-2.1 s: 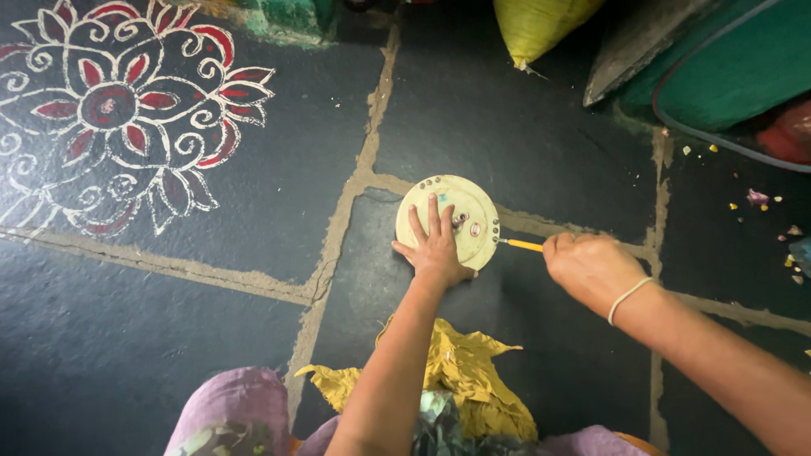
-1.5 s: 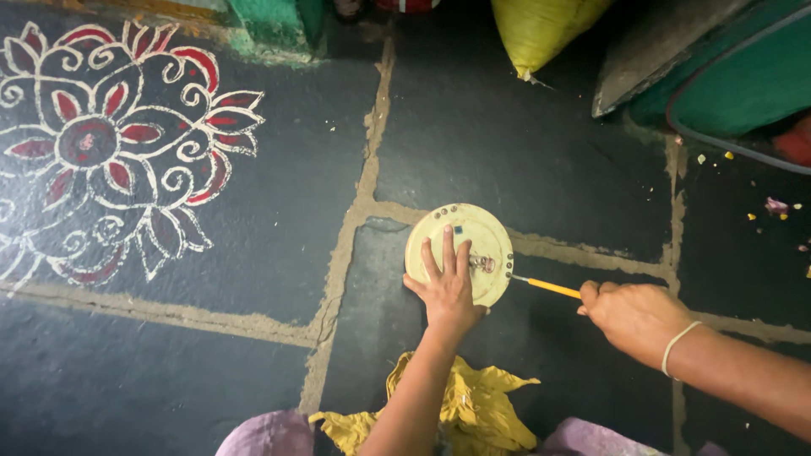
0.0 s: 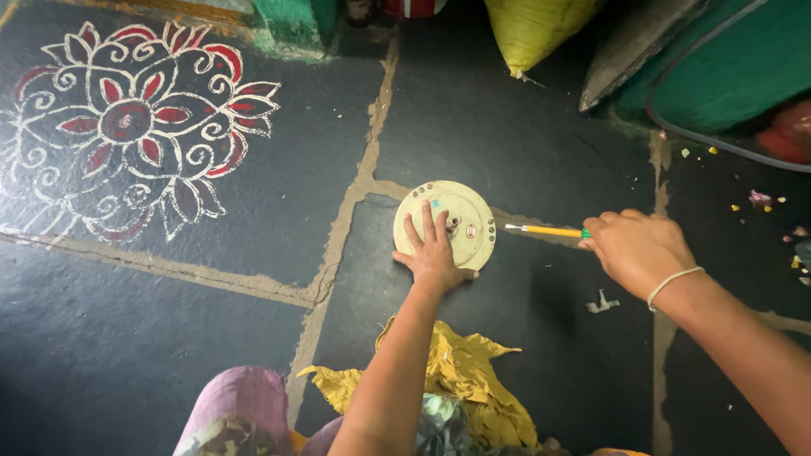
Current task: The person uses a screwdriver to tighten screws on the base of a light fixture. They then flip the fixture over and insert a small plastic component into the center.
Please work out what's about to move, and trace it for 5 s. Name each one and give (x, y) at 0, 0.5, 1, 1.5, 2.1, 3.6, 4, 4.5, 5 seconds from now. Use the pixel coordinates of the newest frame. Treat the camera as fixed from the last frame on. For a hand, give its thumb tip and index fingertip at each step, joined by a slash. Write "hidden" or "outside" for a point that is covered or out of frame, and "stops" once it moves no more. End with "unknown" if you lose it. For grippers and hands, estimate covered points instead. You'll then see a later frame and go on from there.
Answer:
yellow and green screwdriver: (568, 232) (545, 221) (540, 214) stops
right hand: (585, 243)/(598, 238) (558, 231)/(566, 223) (556, 222)/(566, 211) (560, 220)/(562, 213) (555, 212)/(558, 206) (547, 204)/(563, 195) (549, 210)/(550, 193) (559, 219)/(544, 205) (560, 215)/(559, 186)

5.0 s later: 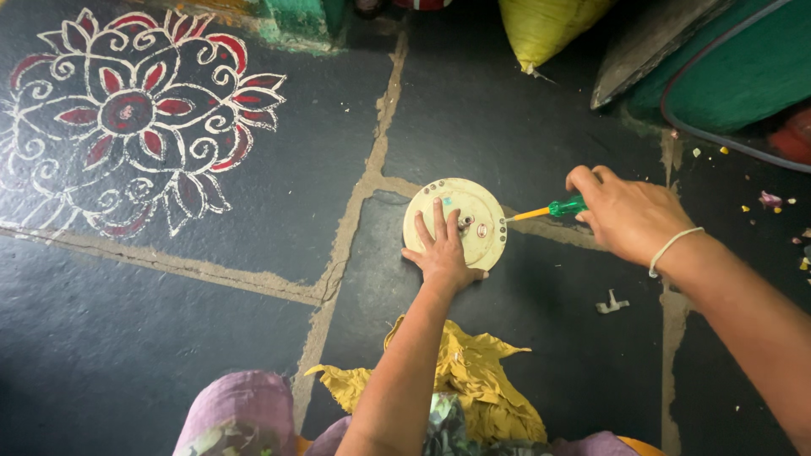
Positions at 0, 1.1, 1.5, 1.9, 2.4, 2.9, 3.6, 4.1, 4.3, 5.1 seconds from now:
yellow and green screwdriver: (553, 210) (527, 222) (538, 219) (544, 224) (569, 212) (559, 218) (546, 216) stops
right hand: (576, 215)/(576, 186) (553, 231)/(553, 227) (545, 226)/(569, 229) (552, 227)/(581, 233) (573, 222)/(597, 221) (566, 226)/(583, 222) (552, 223)/(575, 223) stops

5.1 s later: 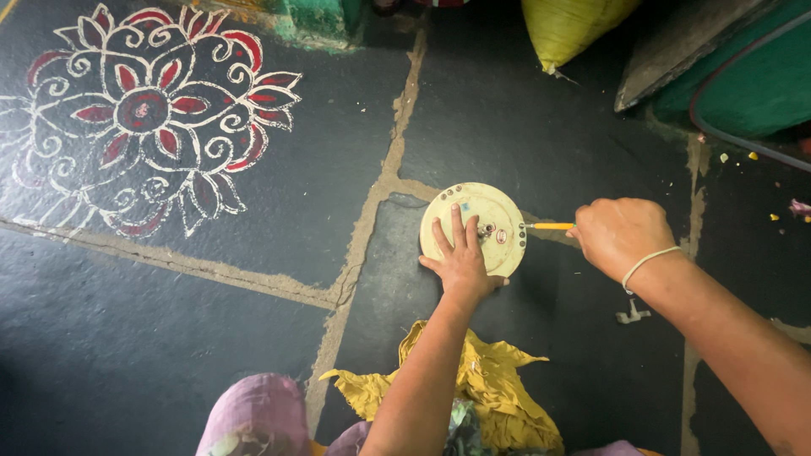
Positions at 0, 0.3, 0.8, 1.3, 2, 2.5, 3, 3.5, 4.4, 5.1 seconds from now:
yellow and green screwdriver: (565, 227) (561, 230) (558, 225) (561, 223) (589, 255) (606, 246) (587, 239) (582, 237) stops
right hand: (571, 233)/(594, 234) (567, 237)/(586, 239) (564, 235)/(589, 235) (572, 226)/(605, 229) (595, 262)/(614, 260) (619, 257)/(624, 244) (599, 250)/(607, 240) (592, 248)/(601, 236) stops

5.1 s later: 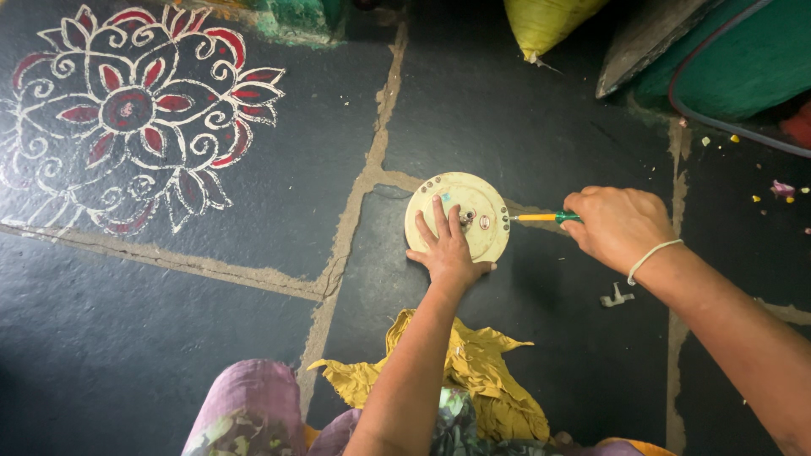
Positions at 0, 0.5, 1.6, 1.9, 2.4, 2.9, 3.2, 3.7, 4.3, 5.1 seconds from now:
right hand: (567, 227)/(575, 215) (573, 234)/(566, 210) (567, 209)/(596, 194) (566, 203)/(583, 177) (568, 200)/(601, 188) (575, 206)/(608, 199) (578, 216)/(610, 212) (574, 212)/(595, 199) (567, 236)/(588, 229) (573, 245)/(574, 228)

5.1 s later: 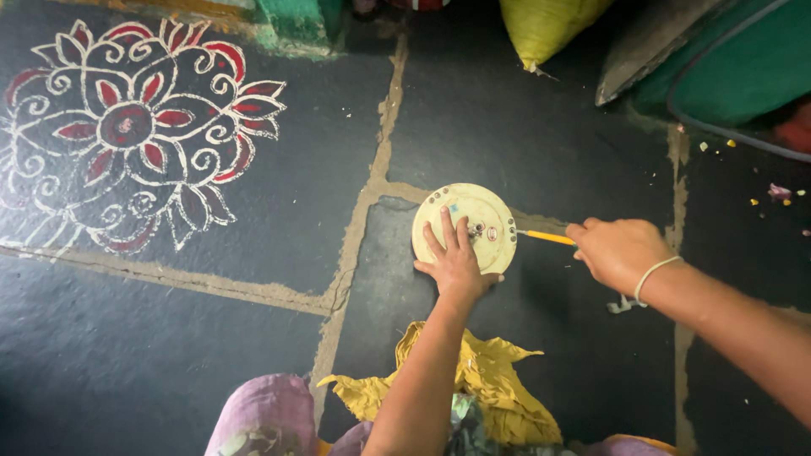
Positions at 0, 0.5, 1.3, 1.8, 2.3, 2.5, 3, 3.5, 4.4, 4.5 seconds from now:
yellow and green screwdriver: (563, 239) (561, 245) (569, 244) (566, 240) (565, 244) (568, 244) (567, 252) (637, 252) (581, 231) (579, 231)
left hand: (501, 282)/(462, 216) (499, 285)/(465, 218) (501, 281)/(461, 216) (500, 288)/(463, 219) (490, 290)/(470, 220) (494, 288)/(470, 219) (485, 287)/(463, 206) (489, 284)/(446, 209) (490, 291)/(453, 214) (491, 290)/(454, 214)
right hand: (579, 256)/(579, 239) (581, 261)/(586, 251) (577, 264)/(581, 245) (594, 249)/(588, 243) (574, 256)/(585, 248) (573, 254)/(587, 251) (582, 270)/(588, 258) (658, 269)/(661, 251) (602, 238)/(597, 228) (599, 239)/(599, 230)

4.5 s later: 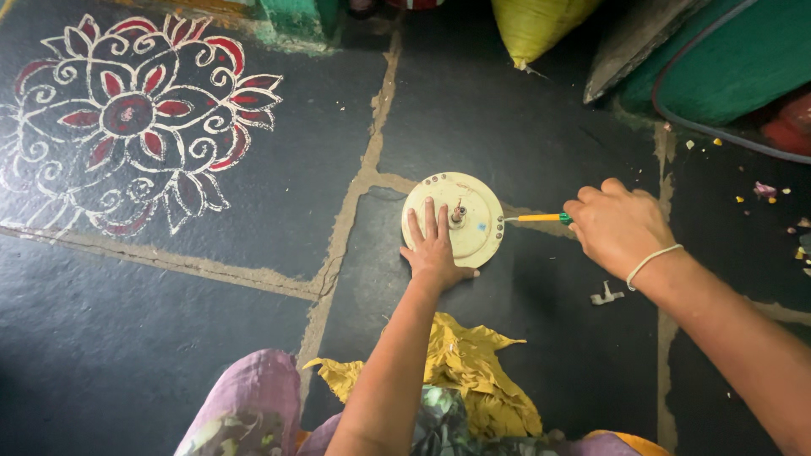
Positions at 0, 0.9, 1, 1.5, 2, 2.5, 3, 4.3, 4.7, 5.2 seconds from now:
yellow and green screwdriver: (558, 218) (552, 214) (552, 214) (549, 212) (543, 201) (541, 194) (543, 199) (545, 199) (544, 204) (555, 208)
right hand: (577, 226)/(576, 217) (565, 223)/(574, 215) (563, 224)/(573, 216) (561, 221)/(566, 206) (547, 199)/(556, 181) (554, 177)/(560, 160) (554, 185)/(573, 160) (548, 195)/(567, 174) (547, 212)/(567, 179) (569, 202)/(602, 199)

